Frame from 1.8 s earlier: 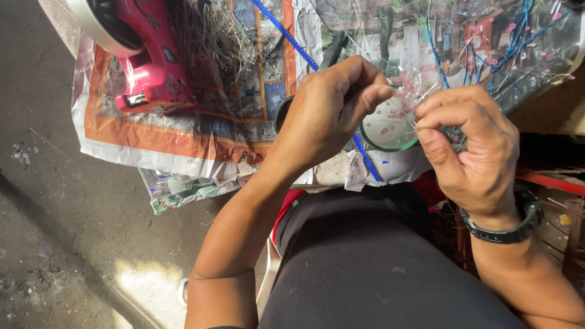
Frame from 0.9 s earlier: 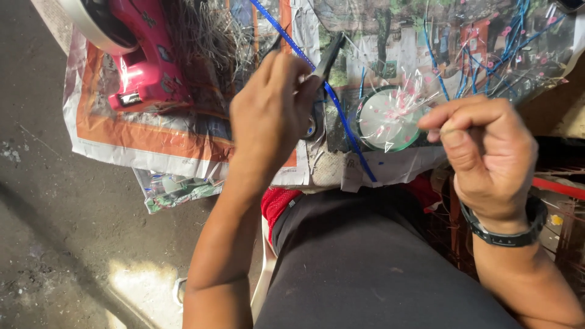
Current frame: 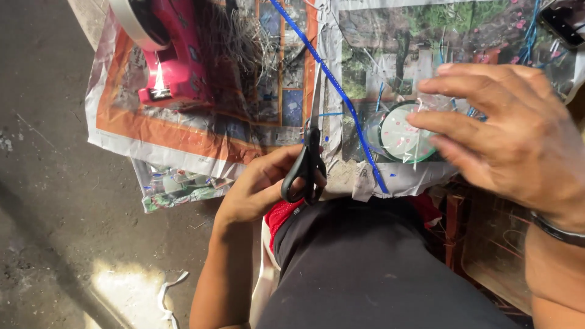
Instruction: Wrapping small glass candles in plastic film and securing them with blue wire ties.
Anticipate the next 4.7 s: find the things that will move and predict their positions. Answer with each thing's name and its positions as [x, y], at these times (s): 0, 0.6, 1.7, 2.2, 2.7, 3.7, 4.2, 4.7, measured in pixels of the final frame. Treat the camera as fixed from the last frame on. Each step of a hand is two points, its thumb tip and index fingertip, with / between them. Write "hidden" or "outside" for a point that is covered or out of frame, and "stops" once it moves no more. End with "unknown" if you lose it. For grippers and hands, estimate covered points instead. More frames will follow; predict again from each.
black-handled scissors: [311, 146] [327, 147] [373, 127] [342, 136] [329, 120] [302, 143] stops
glass candle in dotted plastic film: [408, 132] [394, 140] [414, 124] [423, 124] stops
blue ribbon: [331, 79] [331, 79] [331, 79] [331, 79] [331, 79] [313, 70] [291, 60] [315, 82]
left hand: [299, 184]/[318, 160] [314, 184]/[329, 149] [334, 141]/[351, 112] [308, 163]/[327, 123] [302, 146]/[311, 115] [452, 100]/[437, 101] [405, 94]/[393, 95] [425, 146]/[423, 141]
right hand: [432, 144]/[415, 117] [391, 123]/[382, 109] [444, 98]/[447, 92] [411, 106]/[420, 106] [526, 101]/[509, 98] [491, 85]/[498, 96] [456, 122]/[459, 124] [450, 143]/[447, 132]

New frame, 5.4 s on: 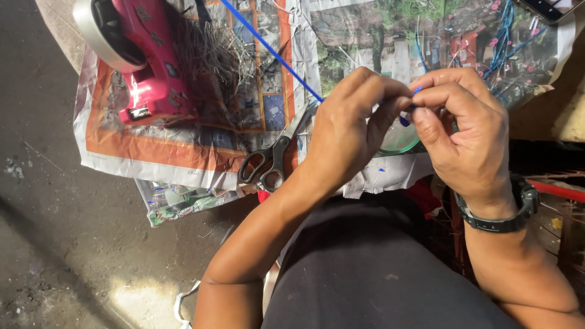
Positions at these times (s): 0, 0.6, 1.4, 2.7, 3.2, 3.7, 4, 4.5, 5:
black-handled scissors: [277, 151] [277, 151] [277, 151] [290, 118] [274, 157] [327, 166] [367, 162] [378, 160] [384, 153]
blue ribbon: [294, 75] [298, 80] [282, 111] [292, 128] [295, 110] [323, 95] [322, 86] [315, 76] [319, 78]
left hand: [409, 102]/[399, 97] [408, 108]/[400, 117] [365, 150]/[357, 149] [310, 160]/[304, 146] [261, 193]/[263, 164] [334, 211]/[340, 169] [363, 209]/[369, 171] [371, 201]/[380, 165] [373, 193]/[378, 157]
right hand: [417, 106]/[414, 108] [434, 116]/[428, 111] [440, 140]/[413, 91] [413, 122]/[432, 66] [405, 129]/[417, 89] [411, 135]/[405, 125] [426, 160]/[418, 135] [432, 145]/[417, 138] [438, 134]/[426, 129]

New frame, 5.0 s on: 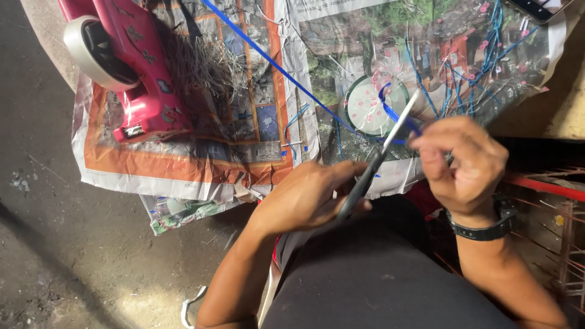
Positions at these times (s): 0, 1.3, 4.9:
black-handled scissors: [373, 166] [339, 94] [281, 118]
blue ribbon: [307, 93] [285, 81] [285, 81]
left hand: [365, 205]/[369, 169] [305, 115]/[306, 88] [46, 246]/[46, 239]
right hand: [426, 146]/[415, 140] [385, 79]/[391, 80] [462, 108]/[467, 90]

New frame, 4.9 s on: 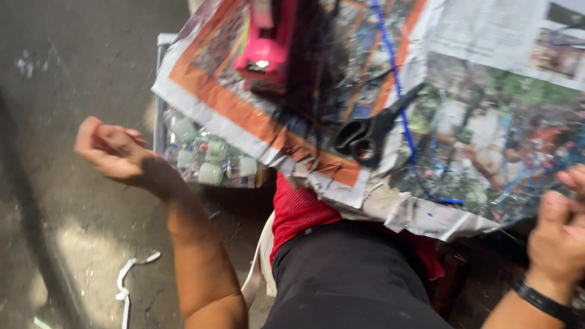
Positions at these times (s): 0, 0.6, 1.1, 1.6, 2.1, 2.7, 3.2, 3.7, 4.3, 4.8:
glass candle in dotted plastic film: hidden hidden hidden [465, 155] [471, 164] [526, 172] [521, 168] [467, 171] [453, 175] [453, 173]
right hand: [554, 188]/[564, 174] [474, 190]/[483, 174] [476, 185]/[483, 170] [443, 179]/[527, 126] [446, 187]/[543, 153] [569, 188]/[570, 177] [561, 230]/outside [521, 213]/[534, 163] [503, 178]/[499, 159] [505, 180]/[496, 159]

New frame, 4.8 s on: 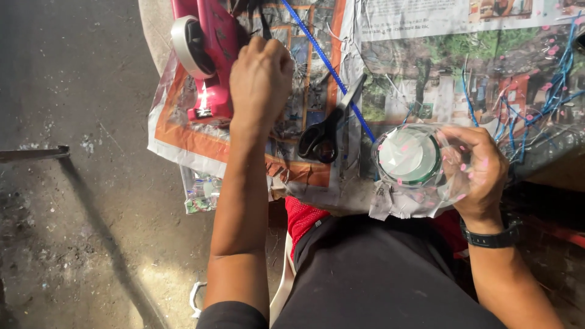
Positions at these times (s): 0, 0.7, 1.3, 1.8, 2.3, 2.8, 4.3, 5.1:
glass candle in dotted plastic film: [409, 156] [413, 155] [407, 155] [407, 155] [408, 152] [405, 151] [393, 162] [407, 160]
left hand: [284, 58]/[279, 63] [277, 48]/[265, 55] [382, 84]/[372, 90] [363, 96]/[354, 103] [394, 147]/[414, 98] [320, 86]/[313, 86] [402, 161]/[402, 131] [406, 154]/[407, 137]
right hand: [449, 154]/[448, 131] [450, 151]/[447, 135] [479, 102]/[489, 56] [455, 86]/[457, 89] [397, 183]/[429, 117] [398, 183]/[440, 128] [404, 149]/[402, 144] [425, 150]/[425, 140]

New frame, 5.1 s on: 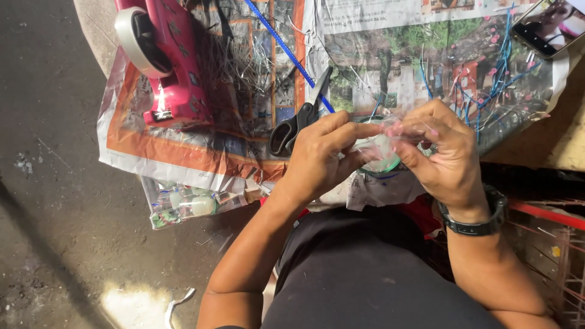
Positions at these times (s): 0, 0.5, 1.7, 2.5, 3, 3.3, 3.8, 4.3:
glass candle in dotted plastic film: [380, 154] [384, 152] [385, 154] [397, 154] [395, 157] [390, 154] [385, 158] [379, 162]
left hand: [378, 147]/[378, 131] [374, 138]/[368, 138] [372, 143]/[372, 141] [374, 151]/[374, 153] [372, 158]/[379, 153] [383, 150]/[371, 144] [373, 152]/[369, 152] [369, 154]/[376, 150]
right hand: [395, 142]/[394, 132] [398, 136]/[398, 121] [395, 144]/[387, 136] [395, 149]/[386, 141] [392, 153]/[383, 144] [392, 146]/[378, 143] [382, 153]/[375, 137] [378, 153]/[374, 134]

